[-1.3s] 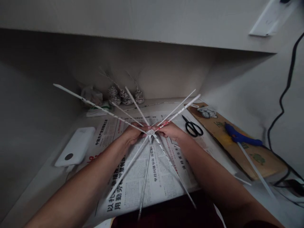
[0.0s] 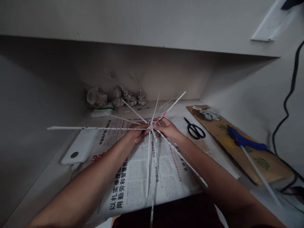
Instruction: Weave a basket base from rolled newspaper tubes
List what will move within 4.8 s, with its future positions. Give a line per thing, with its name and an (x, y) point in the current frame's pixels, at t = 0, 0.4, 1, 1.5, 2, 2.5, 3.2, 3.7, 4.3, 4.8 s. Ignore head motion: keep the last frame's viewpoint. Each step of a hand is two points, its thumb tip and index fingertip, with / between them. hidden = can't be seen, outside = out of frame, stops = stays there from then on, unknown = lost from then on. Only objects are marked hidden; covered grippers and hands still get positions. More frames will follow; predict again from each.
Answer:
left hand: (151, 124)/(149, 123) (147, 122)/(143, 121) (153, 127)/(151, 127) (155, 128)/(152, 128) (155, 129)/(152, 128) (153, 128)/(151, 126) (154, 127)/(151, 126) (153, 129)/(152, 126) (152, 127)/(150, 127) (155, 127)/(151, 128)
right hand: (153, 125)/(154, 122) (149, 129)/(149, 121) (152, 126)/(155, 126) (155, 126)/(157, 129) (156, 124)/(157, 126) (158, 122)/(160, 125) (155, 124)/(154, 127) (158, 130)/(158, 129) (158, 131)/(156, 133) (158, 132)/(157, 130)

